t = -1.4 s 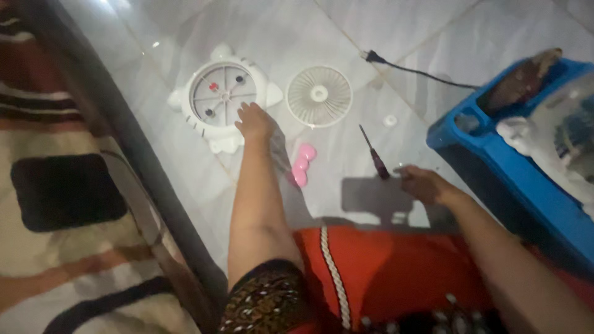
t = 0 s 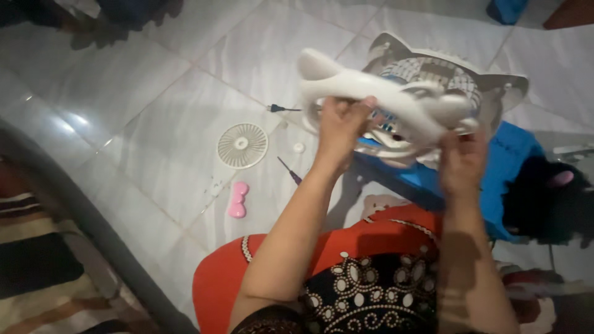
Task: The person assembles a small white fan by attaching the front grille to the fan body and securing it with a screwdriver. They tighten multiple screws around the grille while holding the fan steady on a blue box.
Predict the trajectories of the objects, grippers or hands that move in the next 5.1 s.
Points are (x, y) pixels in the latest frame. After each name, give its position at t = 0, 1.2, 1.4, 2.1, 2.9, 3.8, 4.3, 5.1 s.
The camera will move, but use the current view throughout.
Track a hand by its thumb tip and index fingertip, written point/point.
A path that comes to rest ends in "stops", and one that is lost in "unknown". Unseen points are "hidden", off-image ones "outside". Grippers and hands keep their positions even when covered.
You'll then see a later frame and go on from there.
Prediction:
white cat-shaped front grille: (390, 109) (434, 116) (433, 116) (433, 114) (439, 119) stops
left hand: (369, 101)/(356, 90) (372, 115)/(353, 90) (372, 115)/(352, 91) (372, 111)/(353, 89) (376, 127)/(355, 99) (379, 133)/(353, 105) stops
right hand: (445, 132)/(454, 116) (523, 130)/(531, 128) (520, 129)/(525, 131) (522, 126)/(532, 126) (529, 122)/(541, 122) (534, 129)/(550, 125) (533, 127)/(544, 124) (486, 142)/(520, 119)

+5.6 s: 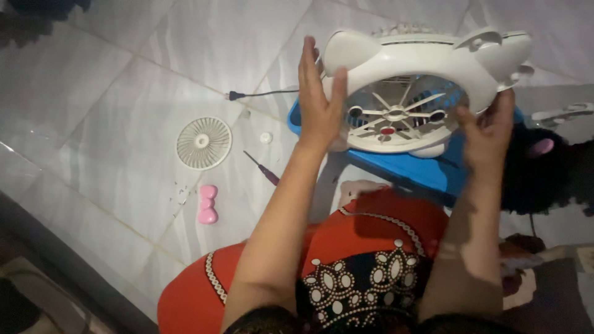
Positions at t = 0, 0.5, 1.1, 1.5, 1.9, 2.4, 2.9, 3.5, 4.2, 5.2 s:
white cat-shaped front grille: (408, 93) (407, 91) (407, 93) (404, 93) (400, 105) (399, 105) (403, 107) (402, 109) (406, 129) (406, 134)
white fan body with rear cage: (413, 79) (417, 79) (420, 83) (408, 80) (384, 62) (376, 63) (387, 63) (388, 65) (402, 77) (422, 76)
left hand: (343, 71)/(308, 39) (340, 54)/(323, 22) (341, 58)/(329, 37) (337, 60)/(326, 41) (330, 87)/(321, 71) (332, 93)/(322, 77) (334, 98)/(326, 82) (335, 94)/(325, 78) (331, 143)/(316, 129) (337, 150)/(324, 133)
right hand: (455, 110)/(491, 80) (452, 106)/(496, 79) (450, 107)/(490, 75) (453, 109)/(490, 75) (480, 100)/(497, 70) (489, 95)/(499, 67) (507, 69)/(507, 67) (495, 70)/(496, 68) (494, 112)/(492, 110) (481, 135)/(491, 115)

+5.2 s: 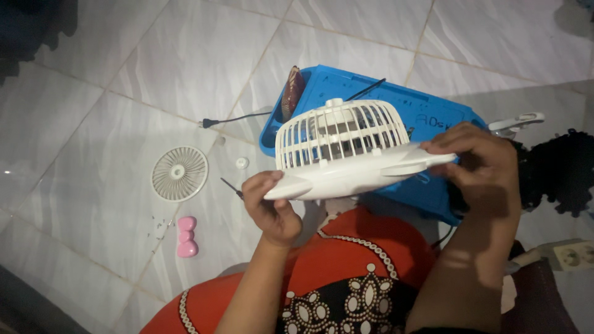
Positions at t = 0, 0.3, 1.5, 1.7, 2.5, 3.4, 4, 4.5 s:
white cat-shaped front grille: (353, 174) (350, 171) (373, 111) (372, 108) (346, 115) (348, 111) (303, 117) (291, 112)
white fan body with rear cage: (342, 135) (339, 132) (342, 84) (338, 82) (358, 127) (359, 153) (340, 150) (332, 146)
left hand: (282, 198)/(269, 181) (282, 189)/(270, 171) (317, 165)/(291, 134) (320, 163)/(291, 133) (345, 144)/(306, 108) (336, 169)/(319, 127) (303, 165)/(291, 136) (299, 154)/(287, 130)
right hand: (429, 168)/(434, 150) (428, 160)/(434, 148) (472, 36)/(468, 37) (476, 39)/(471, 39) (432, 110)/(451, 113) (341, 143)/(340, 104) (293, 113)/(283, 99) (287, 110)/(277, 94)

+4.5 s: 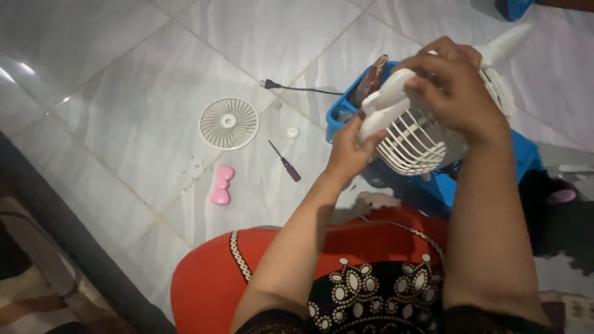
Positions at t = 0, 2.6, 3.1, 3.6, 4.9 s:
white cat-shaped front grille: (399, 91) hidden (406, 108) (415, 90) (451, 78)
white fan body with rear cage: (429, 132) hidden (419, 135) (430, 133) (451, 132)
left hand: (386, 133)/(376, 110) (222, 148)/(221, 148) (220, 159)/(219, 161) (385, 139)/(385, 130) (409, 110)/(413, 97)

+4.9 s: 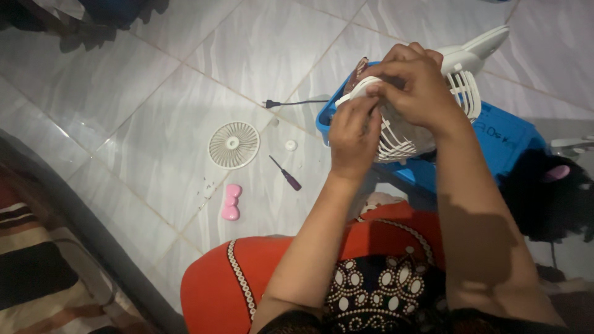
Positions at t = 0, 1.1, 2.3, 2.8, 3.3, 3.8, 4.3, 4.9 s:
white cat-shaped front grille: (408, 76) (390, 87) (412, 74) (421, 67) stops
white fan body with rear cage: (418, 125) (399, 135) (415, 114) (419, 112) stops
purple-handled screwdriver: (287, 174) (287, 174) (309, 177) (431, 140) (420, 135) (413, 134) stops
left hand: (376, 111)/(375, 99) (370, 104)/(360, 86) (386, 105)/(377, 87) (372, 98)/(367, 82) (371, 97)/(368, 77) stops
right hand: (368, 91)/(364, 78) (380, 91)/(380, 78) (332, 186)/(341, 178) (438, 158)/(450, 143) (420, 150)/(429, 135) (414, 150)/(423, 136) (413, 151)/(421, 137) (421, 146)/(426, 130)

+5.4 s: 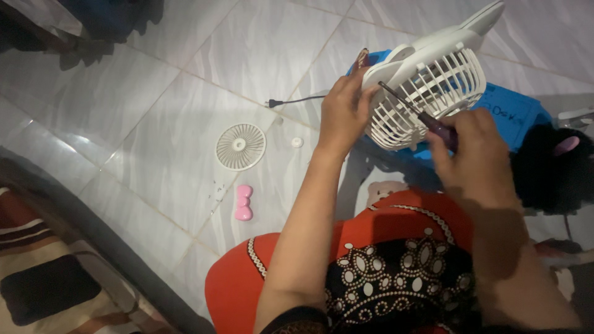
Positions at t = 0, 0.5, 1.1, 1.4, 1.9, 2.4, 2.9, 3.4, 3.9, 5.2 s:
right hand: (432, 134)/(446, 118) (437, 132)/(451, 116) (436, 134)/(448, 118) (423, 148)/(443, 125) (426, 148)/(450, 124) (421, 150)/(453, 125) (416, 151)/(444, 127) (439, 137)/(455, 122) (426, 146)/(450, 127) (422, 150)/(443, 128)

